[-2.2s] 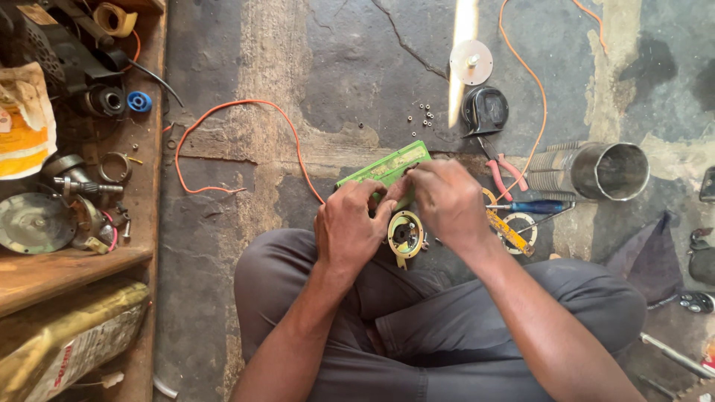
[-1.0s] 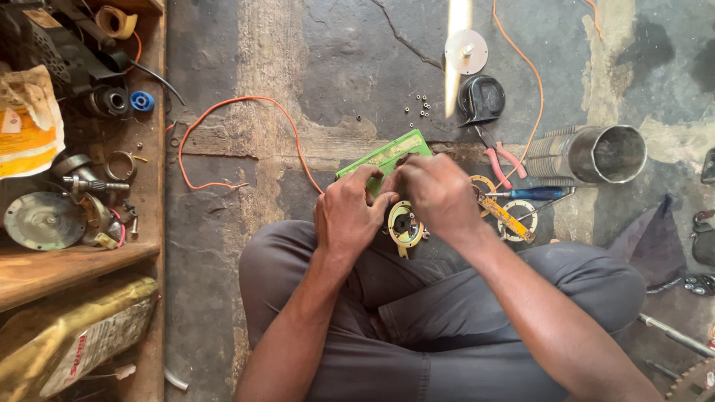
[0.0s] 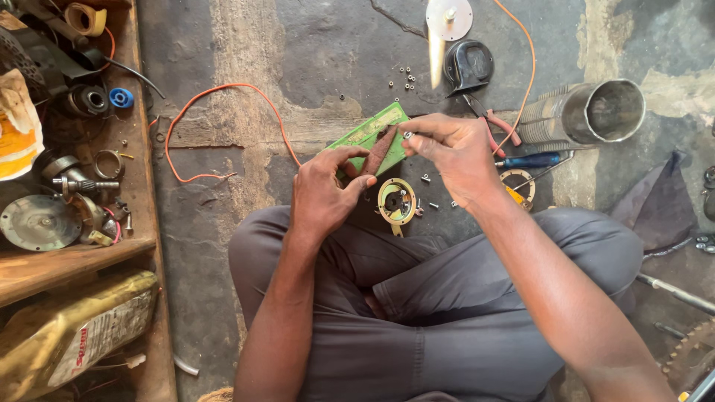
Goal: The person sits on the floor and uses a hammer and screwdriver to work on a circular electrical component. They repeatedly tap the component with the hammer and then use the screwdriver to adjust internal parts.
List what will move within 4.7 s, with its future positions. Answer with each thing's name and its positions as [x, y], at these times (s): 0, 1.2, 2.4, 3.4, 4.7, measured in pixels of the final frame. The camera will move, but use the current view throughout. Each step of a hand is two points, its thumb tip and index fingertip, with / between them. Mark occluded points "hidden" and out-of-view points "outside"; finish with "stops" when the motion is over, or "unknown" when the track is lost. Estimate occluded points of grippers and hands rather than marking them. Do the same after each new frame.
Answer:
right hand: [411, 140]/[405, 123] [378, 162]/[376, 151] [386, 162]/[377, 153] [427, 140]/[417, 138] [389, 163]/[379, 153]

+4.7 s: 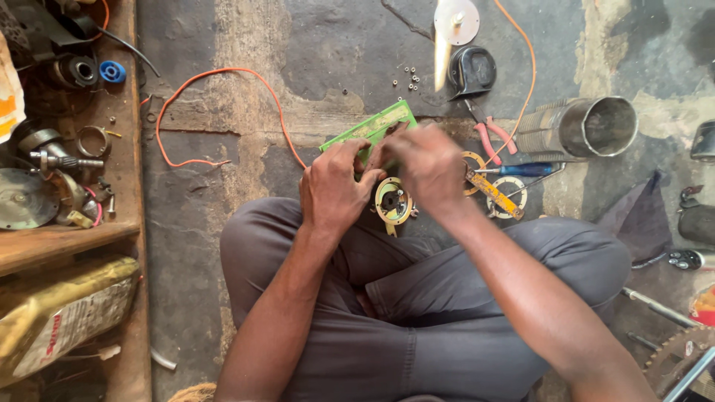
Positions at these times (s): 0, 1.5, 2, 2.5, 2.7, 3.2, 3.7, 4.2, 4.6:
brown sandpaper strip: [380, 153] [380, 151] [382, 150] [382, 155] [383, 151] [384, 151] [382, 153] [382, 155] [397, 137]
left hand: [379, 171]/[365, 143] [383, 178]/[361, 131] stops
right hand: [395, 157]/[386, 146] [388, 153]/[383, 147] [388, 157]/[383, 146] [394, 144]/[396, 132] [422, 124]/[412, 115] [429, 125]/[415, 120] [412, 142]/[404, 127] [404, 144]/[396, 133] [393, 154]/[389, 140]

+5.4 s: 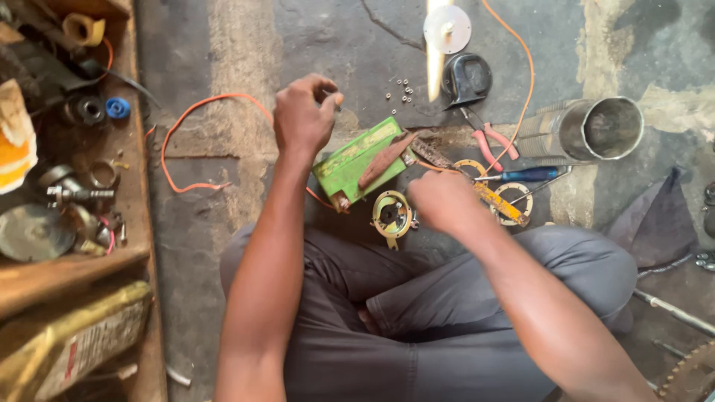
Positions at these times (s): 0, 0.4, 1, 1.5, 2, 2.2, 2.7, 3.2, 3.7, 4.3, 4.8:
round brass horn housing: [391, 213] [391, 213] [391, 213] [393, 230] [422, 232] [428, 216] [438, 200] [409, 213] [396, 226] [375, 225] [367, 219]
left hand: [337, 99]/[332, 90] [344, 109]/[342, 104] [330, 99]/[330, 96] [344, 118]/[342, 109] [379, 186]/[378, 175] [406, 213]/[403, 197] [399, 209]/[400, 193] [401, 213]/[402, 200] [388, 200]/[393, 188] [325, 192]/[364, 156] [322, 193]/[362, 154]
right hand: [427, 204]/[425, 202] [429, 195]/[429, 196] [411, 199]/[422, 190] [401, 215]/[410, 206] [437, 210]/[447, 200] [449, 198]/[458, 191] [455, 184]/[458, 180] [424, 191]/[430, 185] [403, 201]/[390, 190] [396, 194]/[397, 184] [374, 219]/[366, 209]

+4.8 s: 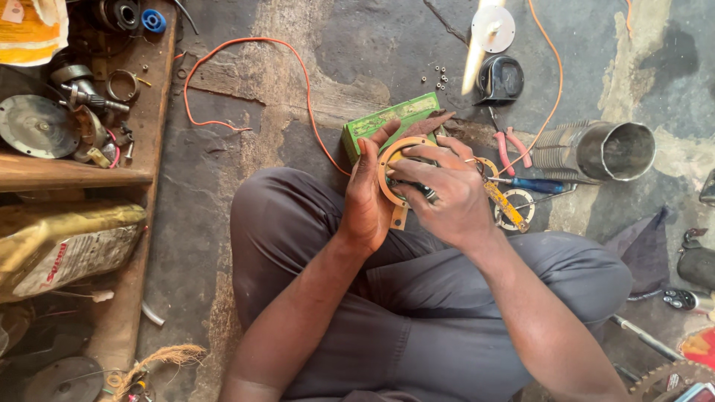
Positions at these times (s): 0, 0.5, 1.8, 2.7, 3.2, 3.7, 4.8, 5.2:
round brass horn housing: [404, 171] [407, 172] [409, 175] [400, 167] [383, 156] [381, 159] [401, 170] [403, 170]
left hand: [359, 143]/[400, 119] [361, 144]/[401, 122] [366, 145]/[404, 121] [348, 137]/[385, 120] [324, 131]/[361, 112] [323, 133]/[360, 113] [360, 142]/[397, 122] [358, 146]/[396, 123]
right hand: [400, 183]/[397, 169] [400, 184]/[398, 176] [404, 188]/[402, 178] [488, 147]/[476, 132] [444, 192]/[447, 184] [441, 180]/[437, 169] [394, 187]/[385, 159] [400, 187]/[394, 175]

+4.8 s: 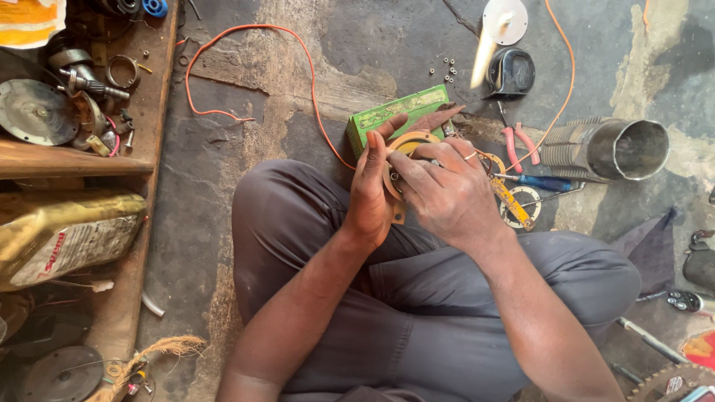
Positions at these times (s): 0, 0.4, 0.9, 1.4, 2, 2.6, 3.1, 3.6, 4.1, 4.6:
round brass horn housing: [408, 164] [409, 164] [412, 167] [424, 177] [419, 184] [411, 148] [433, 148] [451, 160] [438, 146] [436, 144]
left hand: [367, 134]/[405, 114] [365, 138]/[404, 114] [355, 131]/[411, 114] [369, 131]/[422, 118] [369, 130]/[427, 122] [362, 128]/[397, 107] [415, 174]/[404, 120] [457, 209]/[439, 124] [450, 188]/[417, 118] [455, 186]/[413, 115]
right hand: [400, 181]/[392, 153] [407, 182]/[402, 169] [420, 178]/[410, 164] [412, 193]/[407, 170] [413, 198]/[404, 183] [446, 149]/[444, 116] [457, 142]/[454, 108] [471, 136]/[467, 113] [445, 169]/[457, 149] [492, 149]/[499, 130]

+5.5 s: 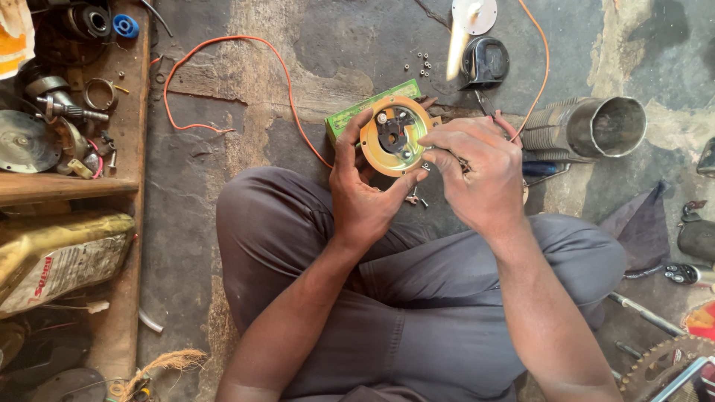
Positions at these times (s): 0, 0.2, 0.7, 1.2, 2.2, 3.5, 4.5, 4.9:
round brass horn housing: [395, 135] [400, 136] [401, 138] [404, 138] [428, 160] [401, 176] [408, 190] [402, 168]
left hand: [425, 172]/[369, 108] [429, 174]/[371, 110] [430, 175]/[376, 110] [432, 178]/[379, 111] [447, 195]/[412, 115] [415, 192]/[391, 154] [417, 165]/[415, 163] [422, 164]/[399, 150]
right hand: [426, 149]/[426, 139] [425, 152]/[429, 148] [429, 154]/[418, 146] [436, 161]/[420, 149] [467, 140]/[456, 134] [428, 161]/[425, 154] [411, 154]/[402, 148] [413, 139]/[405, 136]

